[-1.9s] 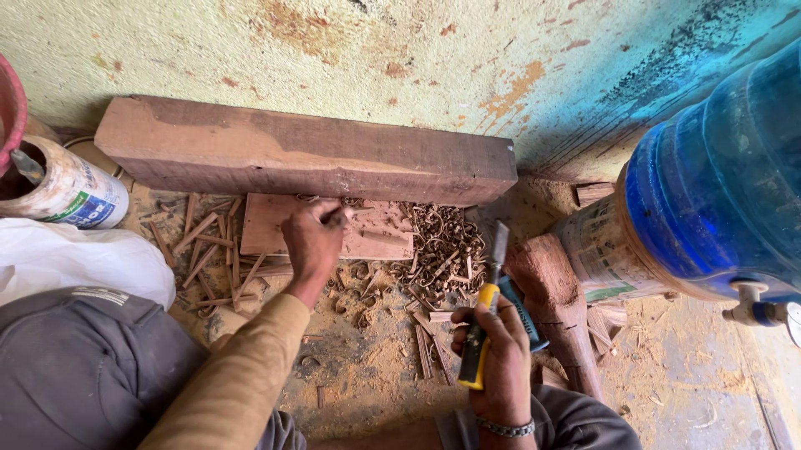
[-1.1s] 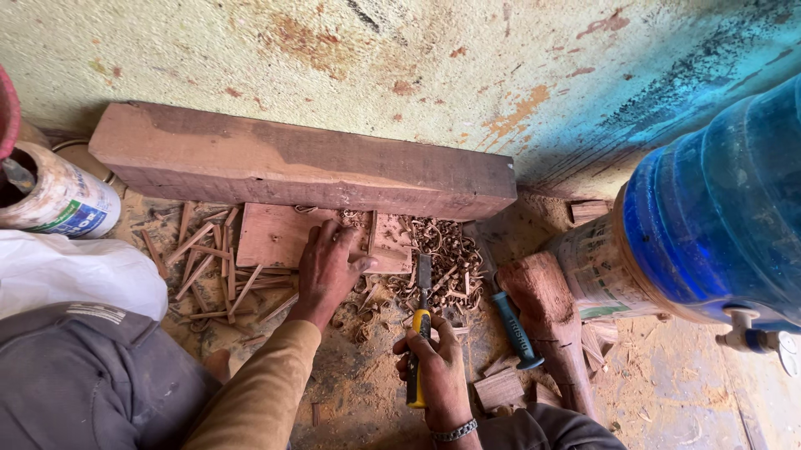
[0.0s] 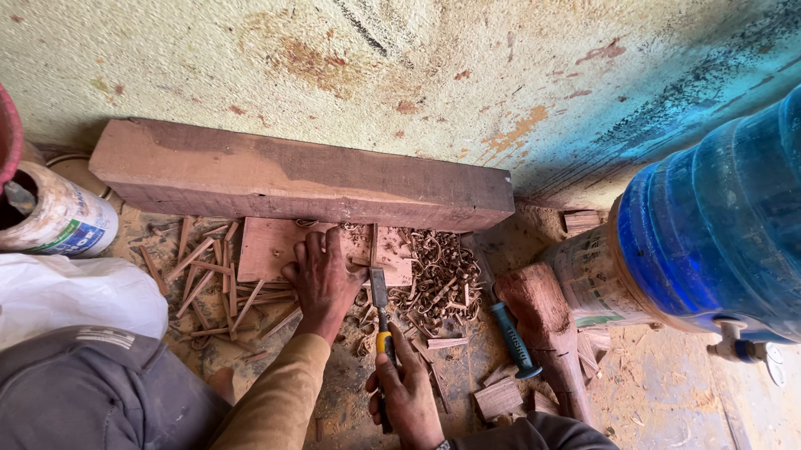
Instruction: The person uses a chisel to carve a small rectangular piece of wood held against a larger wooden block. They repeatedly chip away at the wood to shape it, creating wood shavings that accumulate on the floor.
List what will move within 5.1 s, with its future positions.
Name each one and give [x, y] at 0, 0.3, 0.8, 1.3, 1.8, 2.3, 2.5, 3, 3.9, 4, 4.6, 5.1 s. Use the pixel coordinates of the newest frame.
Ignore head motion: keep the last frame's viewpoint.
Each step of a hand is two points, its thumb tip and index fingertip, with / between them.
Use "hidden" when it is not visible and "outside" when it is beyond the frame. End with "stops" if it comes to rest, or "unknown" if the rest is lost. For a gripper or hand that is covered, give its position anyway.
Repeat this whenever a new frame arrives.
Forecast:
yellow and black handled chisel: [384, 341] [379, 325] [377, 304] [380, 325] [380, 292] [403, 310] [397, 339] [382, 336] [380, 291] [383, 292] [418, 338] [386, 344]
left hand: [365, 277]/[333, 229] [363, 277]/[332, 228] [359, 275]/[332, 229] [374, 270]/[328, 223] [352, 278]/[330, 230] [375, 279]/[330, 224] [370, 279]/[333, 224] [377, 273]/[333, 227] [378, 275]/[332, 229] [370, 273]/[344, 229] [351, 276]/[369, 260] [369, 275]/[354, 229]
right hand: [381, 354]/[392, 325] [376, 336]/[388, 309] [374, 321]/[386, 293] [380, 319]/[388, 292] [384, 298]/[393, 269] [393, 325]/[414, 298] [393, 357]/[407, 319] [382, 345]/[391, 319] [379, 306]/[386, 282] [384, 303]/[392, 277] [418, 349]/[429, 319] [386, 361]/[399, 328]

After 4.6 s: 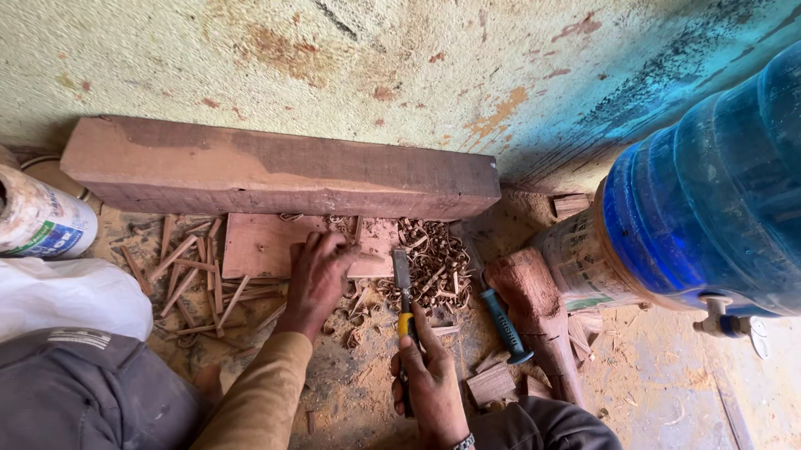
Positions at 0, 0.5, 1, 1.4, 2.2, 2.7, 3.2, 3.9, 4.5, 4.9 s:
yellow and black handled chisel: [405, 325] [375, 333] [364, 329] [355, 326] [355, 312] [360, 315] [363, 285] [363, 276] [405, 321] [379, 322]
left hand: [340, 268]/[356, 252] [357, 266]/[339, 221] [353, 268]/[326, 213] [348, 269]/[326, 213] [340, 264]/[326, 211] [350, 267]/[328, 213] [349, 252]/[333, 214] [362, 261]/[325, 218] [359, 257]/[345, 251] [361, 272]/[324, 225]
right hand: [405, 336]/[417, 306] [374, 349]/[388, 316] [362, 345]/[380, 313] [346, 338]/[368, 307] [355, 320]/[364, 293] [356, 331]/[370, 300] [359, 283]/[372, 256] [363, 292]/[372, 267] [395, 336]/[414, 312] [371, 345]/[390, 313]

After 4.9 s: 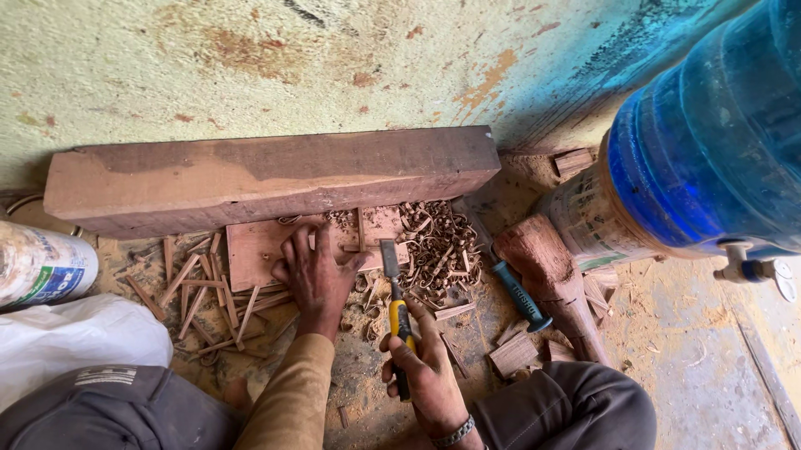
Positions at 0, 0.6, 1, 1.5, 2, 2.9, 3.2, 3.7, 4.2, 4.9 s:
yellow and black handled chisel: [398, 312] [383, 323] [379, 325] [379, 275] [376, 312] [375, 306] [374, 302] [374, 307] [370, 301] [370, 296]
left hand: [371, 263]/[326, 221] [357, 265]/[317, 217] [359, 265]/[317, 217] [360, 271]/[316, 221] [353, 263]/[313, 213] [362, 260]/[316, 211] [364, 255]/[316, 208] [352, 256]/[314, 216] [351, 267]/[316, 222] [357, 253]/[303, 211]
right hand: [394, 338]/[407, 301] [390, 337]/[397, 308] [381, 332]/[388, 302] [376, 295]/[385, 270] [381, 326]/[386, 297] [378, 325]/[384, 292] [376, 320]/[381, 292] [379, 319]/[381, 289] [371, 306]/[377, 279] [370, 300]/[373, 273]

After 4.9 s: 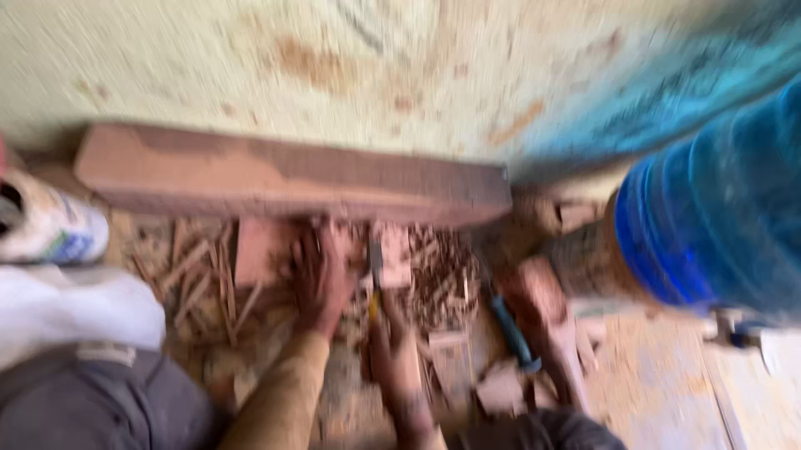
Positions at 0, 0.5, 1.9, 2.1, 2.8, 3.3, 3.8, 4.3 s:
yellow and black handled chisel: [376, 306] [376, 301] [384, 333] [381, 334] [371, 315] [367, 300] [372, 282] [373, 328]
left hand: [367, 263]/[323, 215] [381, 276]/[327, 228] [364, 271]/[338, 222] [364, 270]/[333, 217] [352, 271]/[332, 218] [358, 270]/[330, 213] [378, 264]/[330, 214] [373, 269]/[329, 215]
right hand: [376, 310]/[381, 284] [370, 302]/[380, 278] [380, 350]/[394, 318] [379, 351]/[395, 321] [364, 331]/[381, 307] [361, 318]/[375, 293] [373, 294]/[383, 268] [372, 340]/[384, 309]

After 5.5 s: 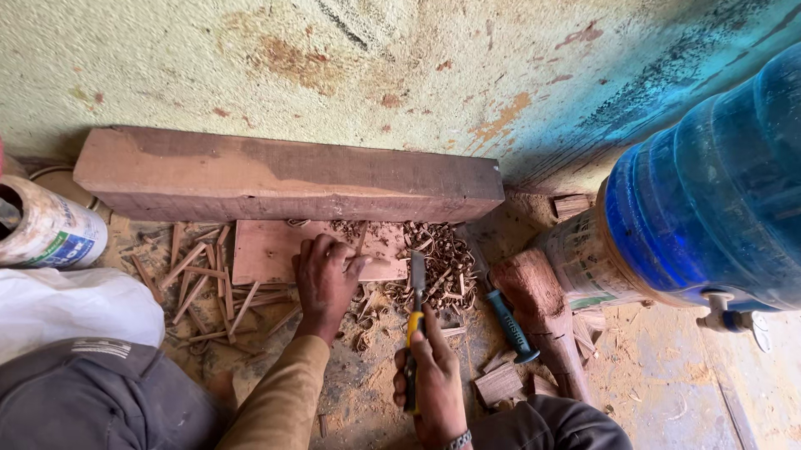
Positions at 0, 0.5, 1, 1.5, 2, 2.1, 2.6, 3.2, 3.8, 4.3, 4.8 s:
yellow and black handled chisel: [414, 325] [384, 330] [374, 319] [373, 305] [375, 301] [376, 295] [423, 311] [380, 333] [375, 315] [374, 295] [379, 302]
left hand: [366, 262]/[348, 255] [369, 273]/[343, 235] [353, 273]/[342, 231] [358, 276]/[337, 230] [376, 264]/[332, 223] [383, 264]/[333, 223] [363, 258]/[350, 253] [360, 273]/[336, 224] [350, 274]/[332, 222] [346, 273]/[332, 226] [375, 270]/[332, 219]
right hand: [418, 333]/[429, 308] [386, 339]/[394, 309] [376, 333]/[383, 306] [375, 321]/[377, 294] [376, 306]/[383, 279] [378, 310]/[384, 282] [426, 315]/[436, 288] [381, 343]/[390, 313] [374, 326]/[382, 299] [373, 304]/[380, 279] [380, 302]/[385, 279]

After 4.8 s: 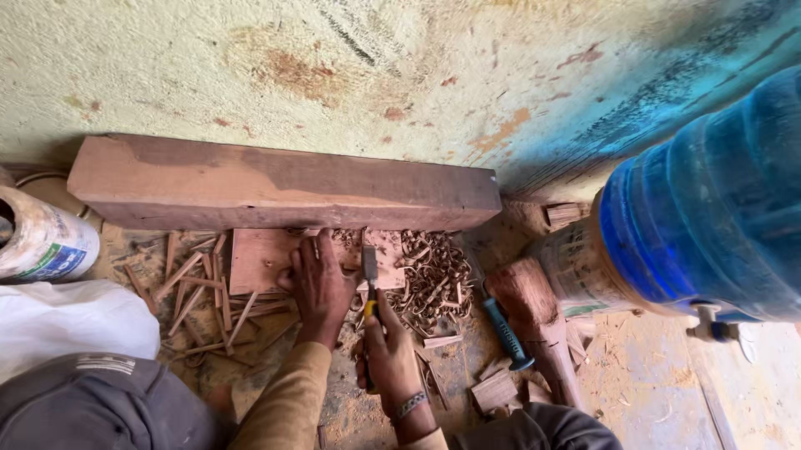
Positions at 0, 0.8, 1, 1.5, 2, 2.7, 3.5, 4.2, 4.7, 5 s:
yellow and black handled chisel: [372, 310] [450, 336] [450, 337] [502, 336] [563, 354] [536, 345] [492, 340] [387, 343] [366, 341] [357, 336]
small thin wooden stick: [364, 238] [339, 241] [332, 248] hidden hidden hidden hidden hidden hidden hidden
small thin wooden stick: hidden hidden hidden hidden hidden [428, 296] [349, 238] [349, 246] stops
left hand: [366, 278]/[323, 227] [321, 226]/[318, 208] [322, 228]/[324, 209] [253, 251]/[257, 229] [425, 378]/[427, 381] [423, 297]/[430, 288] [346, 252]/[339, 244] [346, 279]/[320, 231] [347, 276]/[312, 225] [345, 274]/[310, 223]
right hand: [373, 309]/[377, 287] [455, 343]/[458, 308] [452, 345]/[458, 310] [502, 339]/[492, 316] [564, 362]/[556, 332] [538, 353]/[529, 324] [492, 346]/[494, 322] [384, 365]/[390, 332] [363, 361]/[380, 327] [349, 353]/[368, 322]

